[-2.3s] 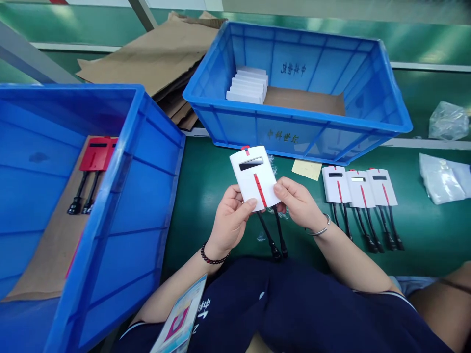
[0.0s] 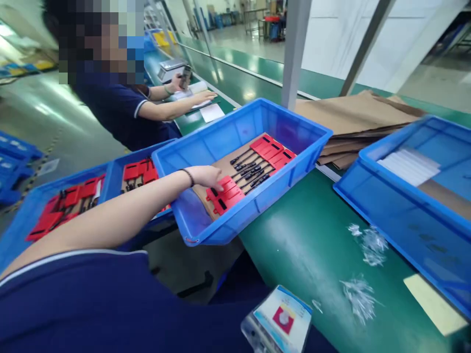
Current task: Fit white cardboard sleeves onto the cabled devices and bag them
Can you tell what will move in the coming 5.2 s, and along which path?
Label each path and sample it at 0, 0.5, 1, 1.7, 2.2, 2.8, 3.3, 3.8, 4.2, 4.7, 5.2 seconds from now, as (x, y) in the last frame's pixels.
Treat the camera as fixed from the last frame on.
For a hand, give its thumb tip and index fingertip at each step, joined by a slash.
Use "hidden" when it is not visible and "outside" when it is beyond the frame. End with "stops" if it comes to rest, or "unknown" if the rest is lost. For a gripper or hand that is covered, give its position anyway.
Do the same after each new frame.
red device with black cables: (230, 189) (217, 164) (334, 326) (372, 258) (350, 250) (358, 269) (358, 274) (356, 271) (356, 266) (342, 232) outside
left hand: (227, 193)/(222, 180) (221, 171)/(218, 165) (354, 297)/(353, 301) (367, 238)/(384, 259) (363, 270)/(366, 268) (368, 297)/(367, 287) (368, 300)/(368, 289) (366, 296)/(366, 283) (367, 297)/(371, 277) (363, 246)/(358, 223) (455, 181)/(450, 175)

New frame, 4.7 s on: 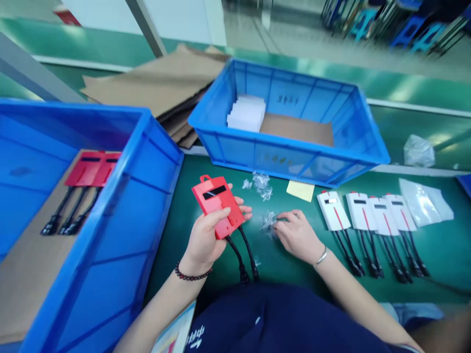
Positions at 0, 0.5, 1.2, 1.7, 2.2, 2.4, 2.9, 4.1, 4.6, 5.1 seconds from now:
red device with black cables: (219, 206) (332, 187) (378, 212) (394, 237) (369, 210) (359, 201) (337, 198) hidden (325, 218) (302, 190)
white slotted sleeve front: hidden hidden hidden (258, 97) (282, 213) (279, 218) (270, 217) hidden hidden (252, 204)
left hand: (234, 206)/(231, 185) (263, 106)/(261, 102) unknown
right hand: (278, 226)/(274, 229) (304, 219)/(288, 220) (314, 213)/(308, 210) (314, 215)/(314, 206) unknown

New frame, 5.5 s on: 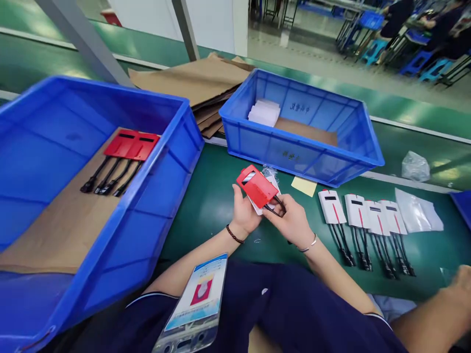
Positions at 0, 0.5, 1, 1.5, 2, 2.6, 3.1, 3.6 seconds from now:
red device with black cables: (257, 186) (248, 182) (246, 181) (258, 185) (264, 188) (267, 190) (274, 194) (278, 194)
white slotted sleeve front: (272, 181) (266, 183) (265, 178) (290, 182) (264, 188) (267, 190) (274, 194) (278, 194)
left hand: (234, 183)/(268, 180) (258, 181)/(258, 181) (260, 182)/(254, 171) (267, 190)/(270, 178) (248, 173)/(274, 176) (255, 172)/(277, 176) (281, 210)/(283, 187) (274, 200)/(276, 195)
right hand: (265, 210)/(273, 204) (263, 207)/(267, 195) (270, 210)/(271, 195) (295, 174)/(283, 155) (259, 212)/(262, 165) (267, 218)/(263, 169) (277, 187)/(263, 171) (273, 166)/(275, 171)

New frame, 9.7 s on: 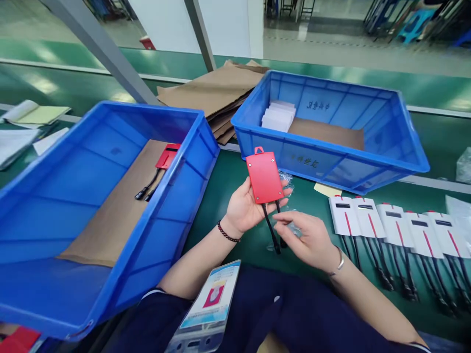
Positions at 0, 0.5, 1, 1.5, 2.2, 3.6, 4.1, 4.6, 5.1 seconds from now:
red device with black cables: (264, 177) (270, 190) (275, 204) (283, 207) (294, 211) (261, 191) (323, 205) (354, 211) (354, 206)
left hand: (255, 173)/(281, 175) (271, 187)/(274, 188) (286, 214)/(282, 196) (292, 220)/(288, 205) (296, 229)/(295, 213) (272, 201)/(266, 188) (317, 159)/(318, 144) (266, 135)/(273, 128) (296, 124)/(294, 119)
right hand: (279, 228)/(273, 221) (285, 215)/(284, 207) (288, 200)/(288, 194) (288, 200)/(288, 200) (304, 206)/(305, 210) (294, 225)/(290, 230) (302, 228)/(285, 237) (316, 223)/(303, 226) (320, 223)/(305, 223)

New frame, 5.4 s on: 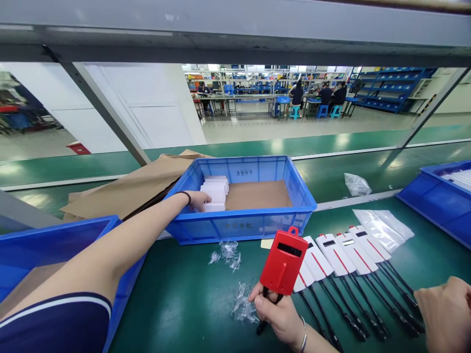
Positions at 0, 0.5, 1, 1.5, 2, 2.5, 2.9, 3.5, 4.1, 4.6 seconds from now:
red device with black cables: (283, 262) (305, 252) (278, 246) (272, 249) (269, 251) (275, 257) (268, 269) (255, 256) (201, 293) (187, 290)
white slotted sleeve front: (213, 207) (215, 237) (223, 298) (215, 294) (201, 306) (214, 292) (206, 281) (212, 275) (223, 303) (210, 278)
plain white sleeve back: hidden (215, 237) (223, 298) (215, 296) (201, 308) (213, 294) (206, 300) (183, 319) (200, 324) (202, 315)
left hand: (222, 194)/(217, 194) (203, 226)/(208, 226) (212, 276)/(215, 285) (219, 306)/(202, 299) (201, 316)/(173, 307) (196, 304)/(203, 292) (191, 294)/(203, 281) (163, 308)/(187, 286) (172, 297)/(198, 277) (190, 284)/(202, 277)
right hand: (254, 303)/(249, 308) (262, 278)/(260, 272) (238, 296)/(242, 267) (242, 286)/(244, 284) (233, 295)/(238, 299) (233, 298)/(238, 297) (220, 318)/(223, 301) (225, 293)/(229, 276) (215, 324)/(221, 287) (208, 323)/(207, 292)

